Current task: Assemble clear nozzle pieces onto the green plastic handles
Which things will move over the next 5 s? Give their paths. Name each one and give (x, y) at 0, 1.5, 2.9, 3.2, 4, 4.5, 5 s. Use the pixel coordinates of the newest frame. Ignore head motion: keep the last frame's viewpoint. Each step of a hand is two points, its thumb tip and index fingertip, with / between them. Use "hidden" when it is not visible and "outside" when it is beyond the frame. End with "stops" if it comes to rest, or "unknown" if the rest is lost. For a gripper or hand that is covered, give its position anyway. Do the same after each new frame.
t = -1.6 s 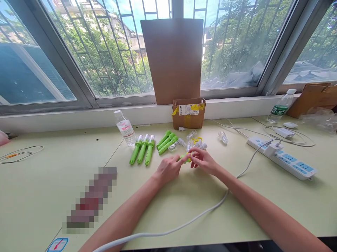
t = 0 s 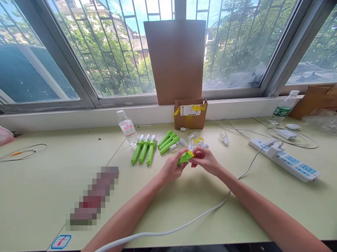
green plastic handle with yellow tip: (184, 159) (180, 158) (178, 166) (178, 167) (178, 167) (185, 156) (184, 157)
left hand: (186, 163)/(188, 151) (181, 159)/(185, 149) (187, 160)/(184, 157) (186, 159)/(183, 157) (184, 156)/(186, 159) (190, 162)/(188, 161) (187, 160)/(189, 163)
right hand: (190, 161)/(194, 157) (186, 159)/(186, 155) (186, 162)/(190, 155) (186, 162)/(189, 155) (186, 161)/(190, 156) (190, 156)/(196, 151) (190, 156)/(194, 151)

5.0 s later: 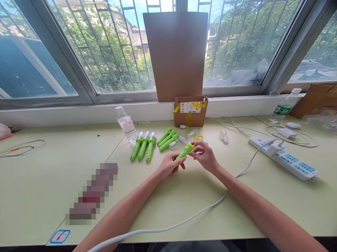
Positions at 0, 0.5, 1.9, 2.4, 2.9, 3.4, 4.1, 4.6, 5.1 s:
left hand: (187, 158)/(188, 161) (185, 156)/(189, 161) (182, 153)/(184, 163) (186, 157)/(181, 160) (186, 156)/(185, 163) (184, 155)/(184, 162) (184, 154)/(187, 161) (187, 159)/(184, 155) (185, 156)/(187, 157)

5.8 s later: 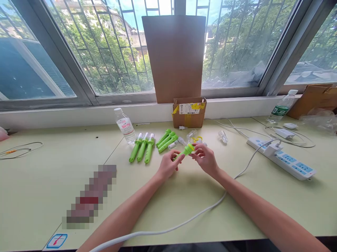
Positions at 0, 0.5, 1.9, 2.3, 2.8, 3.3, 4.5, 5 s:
green plastic handle with yellow tip: (183, 154) (183, 154) (182, 158) (181, 160) (180, 161) (182, 155) stops
left hand: (185, 156)/(182, 156) (185, 158)/(182, 159) (187, 158)/(185, 162) (186, 157)/(184, 162) (183, 156)/(183, 162) (185, 158)/(182, 161) (186, 160)/(181, 161) (186, 157)/(182, 167)

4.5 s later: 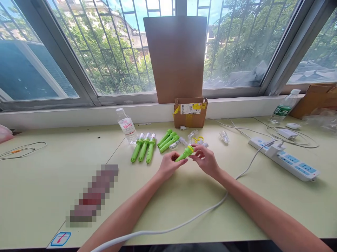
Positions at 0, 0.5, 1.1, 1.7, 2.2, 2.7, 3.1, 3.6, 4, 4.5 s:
left hand: (187, 160)/(182, 161) (187, 157)/(183, 167) (186, 156)/(183, 167) (186, 156)/(183, 167) (187, 156)/(183, 167) (187, 158)/(182, 167) (186, 157)/(183, 164) (186, 156)/(185, 164) (184, 155)/(178, 166) (181, 152)/(180, 166)

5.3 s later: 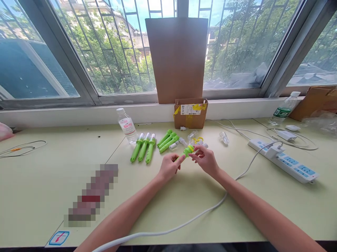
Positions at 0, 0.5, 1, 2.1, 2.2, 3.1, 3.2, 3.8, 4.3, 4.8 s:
left hand: (185, 156)/(181, 164) (182, 153)/(184, 164) (182, 153)/(184, 165) (185, 157)/(182, 166) (185, 157)/(182, 165) (186, 160)/(180, 161) (185, 159)/(180, 157) (187, 159)/(180, 161) (185, 157)/(179, 161) (185, 156)/(182, 163)

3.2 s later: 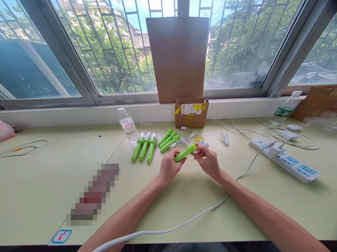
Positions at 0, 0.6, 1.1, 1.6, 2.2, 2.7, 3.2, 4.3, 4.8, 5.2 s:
green plastic handle with yellow tip: (185, 153) (184, 155) (183, 154) (183, 159) (184, 157) (183, 158) (183, 156) (183, 156) (182, 159) (182, 160)
left hand: (185, 159)/(180, 157) (187, 158)/(181, 160) (186, 156)/(180, 160) (186, 156)/(183, 163) (187, 157)/(184, 166) (183, 154)/(184, 164) stops

